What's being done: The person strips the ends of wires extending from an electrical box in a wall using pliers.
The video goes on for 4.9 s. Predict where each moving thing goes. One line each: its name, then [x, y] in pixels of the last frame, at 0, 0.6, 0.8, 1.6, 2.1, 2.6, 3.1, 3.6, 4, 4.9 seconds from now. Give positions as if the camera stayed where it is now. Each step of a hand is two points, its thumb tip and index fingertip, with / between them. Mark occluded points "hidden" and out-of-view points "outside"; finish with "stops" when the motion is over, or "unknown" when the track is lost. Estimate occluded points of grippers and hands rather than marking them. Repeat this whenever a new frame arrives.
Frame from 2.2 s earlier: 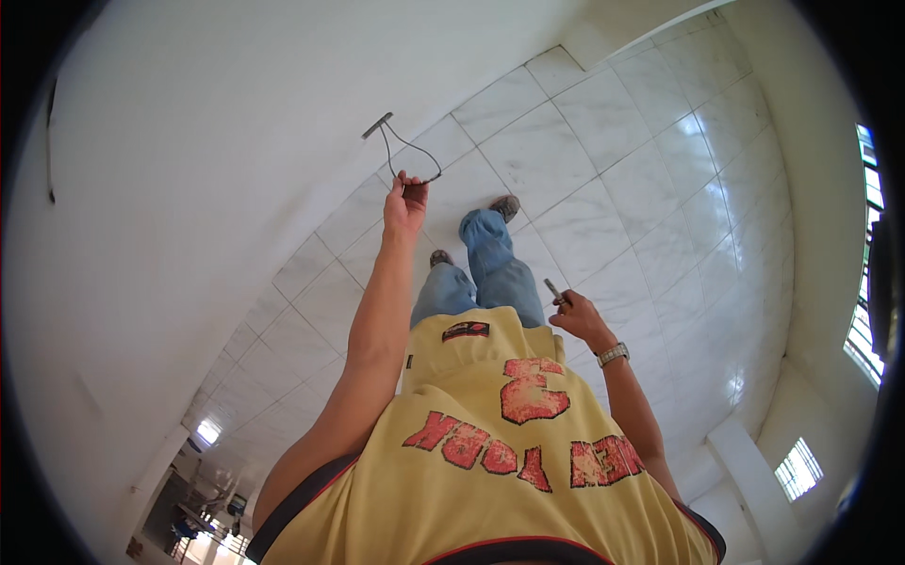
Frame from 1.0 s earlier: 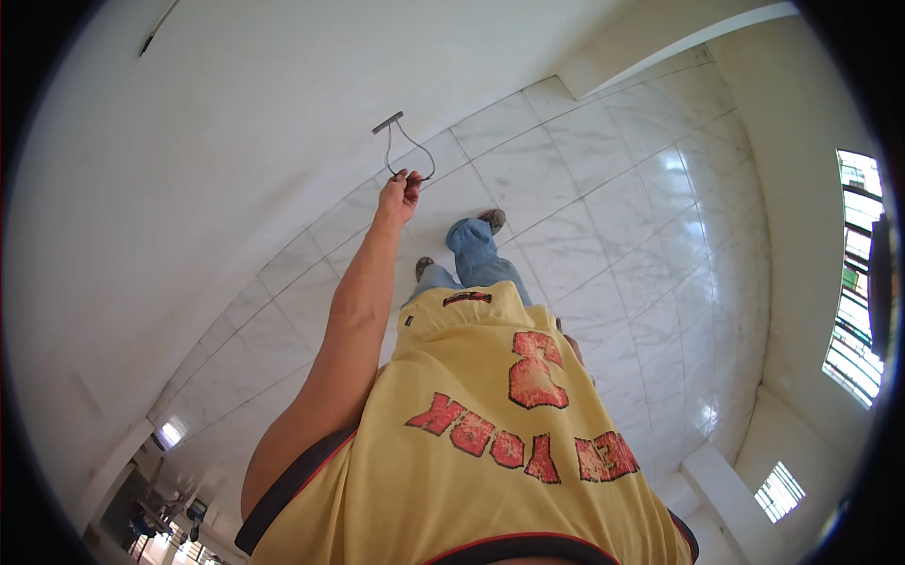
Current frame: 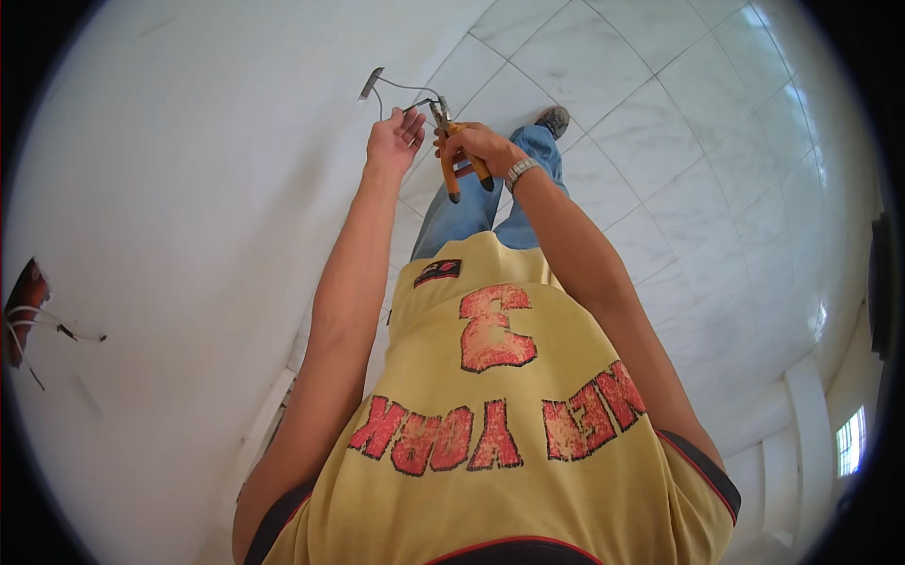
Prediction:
orange-handled pliers: [455, 144] [474, 138] [473, 133] [509, 134] [547, 136] [551, 168] [553, 177] [524, 172] [533, 190] [545, 204]
loop of dark wires: [406, 99] [424, 95] [423, 94] [444, 102] [459, 90] [414, 70] [377, 99] [392, 91] [392, 102] [401, 70]
left hand: [399, 109]/[404, 110] [410, 100]/[415, 104] [410, 99]/[415, 103] [519, 296]/[510, 293] [492, 154]/[490, 135] [488, 154]/[487, 138] [442, 143]/[440, 112] [447, 152]/[463, 119] [425, 172]/[469, 139] [466, 184]/[487, 136]
right hand: [447, 149]/[437, 140] [466, 143]/[466, 145] [468, 141]/[472, 146] [513, 151]/[511, 147] [558, 153]/[545, 142] [562, 203]/[548, 149] [550, 210]/[541, 150] [518, 203]/[506, 148] [542, 202]/[525, 169] [550, 222]/[537, 198]

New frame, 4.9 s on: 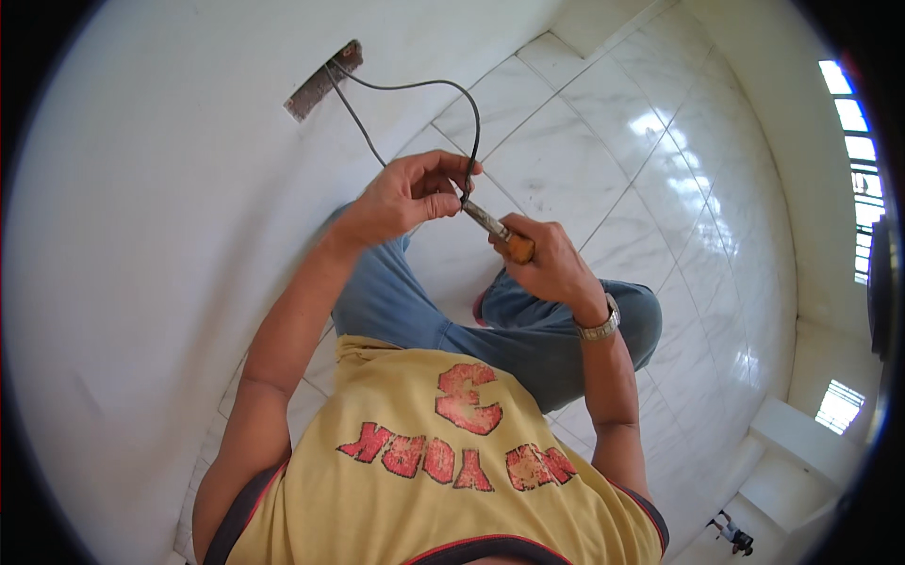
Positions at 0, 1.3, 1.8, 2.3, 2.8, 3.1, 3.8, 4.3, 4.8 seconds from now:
orange-handled pliers: [509, 242] [501, 279] [500, 262] [501, 263] [477, 268] [462, 263] [471, 259] [494, 255] [488, 255]
loop of dark wires: [417, 120] [417, 139] [409, 137] [407, 143] [400, 151] [401, 145] [381, 150] [379, 172] [365, 180]
left hand: [465, 204]/[478, 172] [454, 225]/[473, 194] [455, 211]/[469, 188] [460, 218]/[469, 184] [450, 203]/[449, 205] [414, 179]/[423, 190] [419, 198]/[436, 178] [417, 249]/[420, 212] [403, 255]/[407, 228]
right hand: [515, 256]/[502, 239] [495, 328]/[501, 264] [504, 309]/[500, 250] [509, 304]/[499, 251] [480, 308]/[473, 257] [460, 307]/[449, 260] [486, 294]/[474, 244] [489, 280]/[481, 255] [499, 295]/[476, 245]

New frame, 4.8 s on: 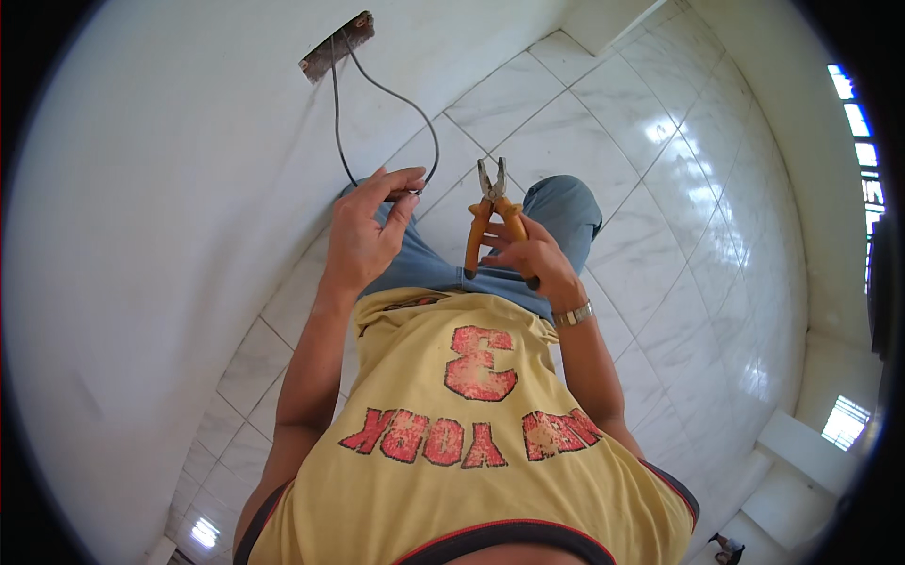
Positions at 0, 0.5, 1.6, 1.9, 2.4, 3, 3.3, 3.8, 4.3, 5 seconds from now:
orange-handled pliers: [496, 216] [480, 226] [494, 239] [450, 269] [467, 203] [461, 201] [480, 259] [489, 245] [478, 228] [476, 216]
loop of dark wires: [382, 127] [400, 130] [399, 147] [376, 167] [387, 117] [357, 132] [352, 143] [365, 150] [381, 151] [397, 117]
left hand: [412, 199]/[418, 173] [421, 198]/[426, 175] [378, 148]/[331, 119] [327, 102]/[361, 96] [351, 84]/[362, 83] [331, 111]/[351, 117] [330, 128]/[346, 112] [375, 146]/[347, 115] [390, 152]/[350, 113] [435, 171]/[435, 165]
right hand: [506, 254]/[486, 208] [482, 272]/[463, 231] [507, 283]/[479, 249] [471, 304]/[439, 281] [474, 242]/[449, 202] [473, 245]/[442, 207] [499, 294]/[465, 263] [498, 282]/[475, 244] [480, 277]/[461, 229] [479, 258]/[477, 197]

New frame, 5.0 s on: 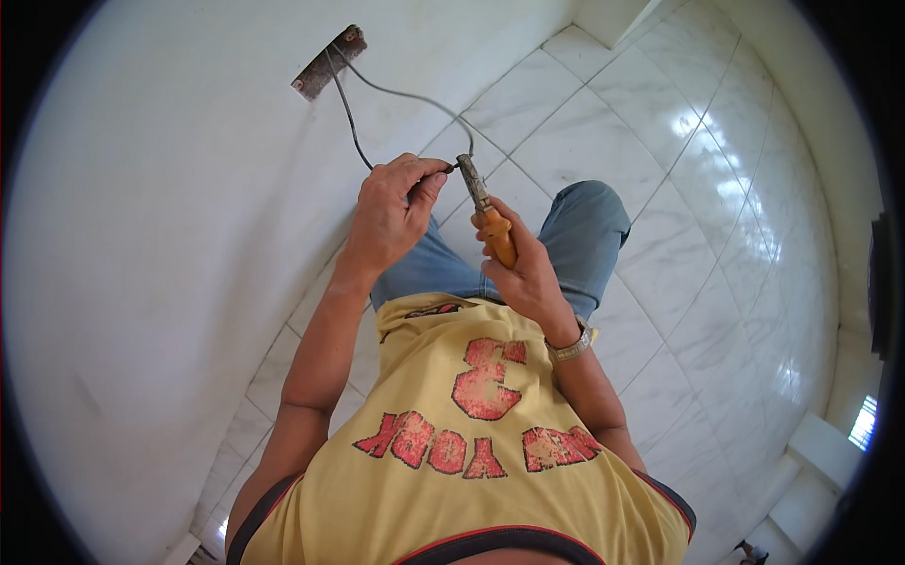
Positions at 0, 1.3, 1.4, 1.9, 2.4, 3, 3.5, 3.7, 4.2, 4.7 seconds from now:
orange-handled pliers: [489, 219] [490, 191] [499, 170] [476, 188] [476, 159] [487, 149] [483, 147] [459, 181] [467, 180] [474, 198]
loop of dark wires: [402, 123] [393, 97] [418, 83] [376, 104] [383, 90] [405, 81] [418, 75] [369, 100] [376, 99] [369, 113]
left hand: [442, 175]/[442, 169] [452, 128]/[450, 139] [454, 129]/[444, 141] [435, 106]/[438, 139] [426, 106]/[423, 129] [439, 114]/[431, 132] [433, 111]/[429, 129] [421, 112]/[416, 132] [418, 114]/[416, 137] [423, 113]/[427, 130]
right hand: [494, 262]/[489, 199] [491, 234]/[470, 195] [503, 203]/[494, 168] [475, 248]/[446, 199] [480, 204]/[471, 173] [481, 195]/[477, 169] [490, 172]/[495, 149] [469, 227]/[451, 195] [461, 224]/[447, 191] [484, 251]/[454, 220]

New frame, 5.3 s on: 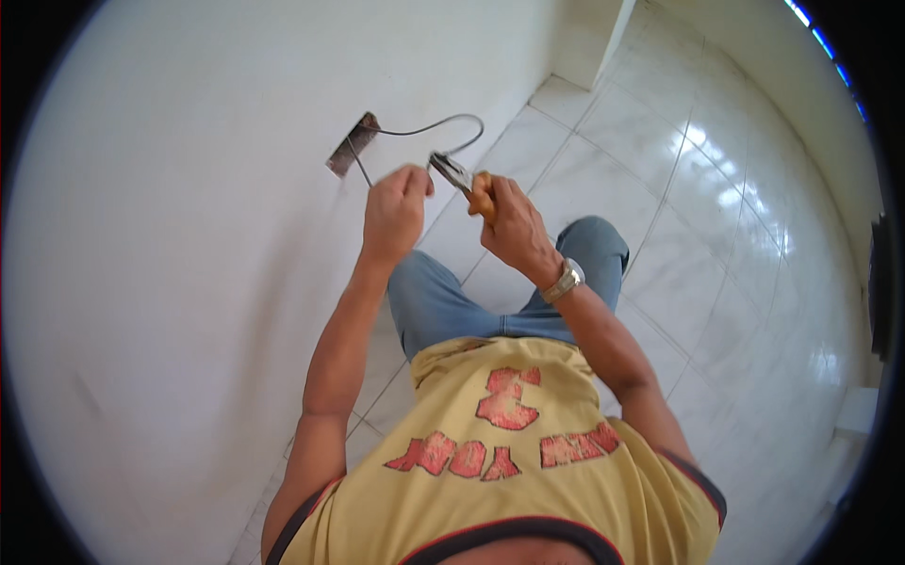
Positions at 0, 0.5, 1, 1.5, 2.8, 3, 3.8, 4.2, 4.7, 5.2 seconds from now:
orange-handled pliers: [478, 195] [481, 209] [458, 230] [474, 232] [464, 200] [455, 230] [463, 185] [462, 197] [453, 206] [516, 234]
loop of dark wires: [412, 143] [400, 164] [370, 184] [389, 176] [363, 156] [375, 192] [378, 162] [394, 172] [394, 177] [383, 174]
left hand: [412, 165]/[419, 191] [424, 167]/[428, 190] [406, 183]/[412, 204] [427, 197]/[432, 206] [387, 164]/[397, 178] [402, 160]/[412, 180] [403, 166]/[407, 186] [403, 171]/[405, 193] [412, 189]/[417, 204] [415, 183]/[425, 188]
right hand: [487, 216]/[476, 193] [482, 247]/[467, 230] [473, 255]/[455, 233] [476, 268]/[466, 246] [460, 224]/[456, 187] [459, 268]/[434, 254] [469, 212]/[463, 195] [469, 230]/[466, 211] [470, 227]/[471, 207] [525, 252]/[502, 225]

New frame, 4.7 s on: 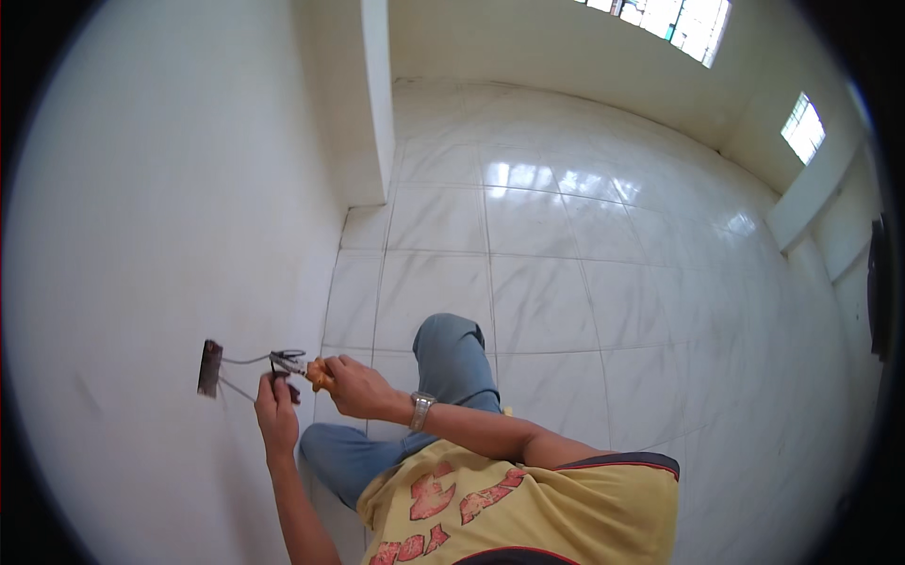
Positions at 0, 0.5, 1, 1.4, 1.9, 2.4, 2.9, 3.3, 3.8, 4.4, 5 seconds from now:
orange-handled pliers: [315, 373] [364, 376] [387, 382] [387, 412] [353, 396] [350, 386] [336, 403] [330, 385] [338, 395] [342, 395] [331, 379]
loop of dark wires: [260, 369] [250, 370] [258, 373] [264, 372] [266, 374] [268, 357] [258, 378] [261, 363] [259, 372] [258, 374] [260, 345]
left hand: [277, 373]/[287, 383] [275, 369]/[285, 369] [287, 370]/[289, 363] [300, 371]/[297, 367] [312, 373]/[309, 368] [308, 382]/[305, 379] [286, 373]/[285, 377] [283, 362]/[290, 365] [284, 371]/[295, 380] [292, 365]/[294, 372] [269, 358]/[268, 359]
right hand: [336, 384]/[330, 367] [373, 388]/[354, 373] [386, 411]/[373, 390] [395, 426]/[377, 413] [379, 423]/[347, 399] [376, 409]/[346, 377] [363, 427]/[337, 421] [349, 413]/[332, 399] [359, 416]/[341, 407] [356, 411]/[332, 400] [357, 398]/[339, 384]

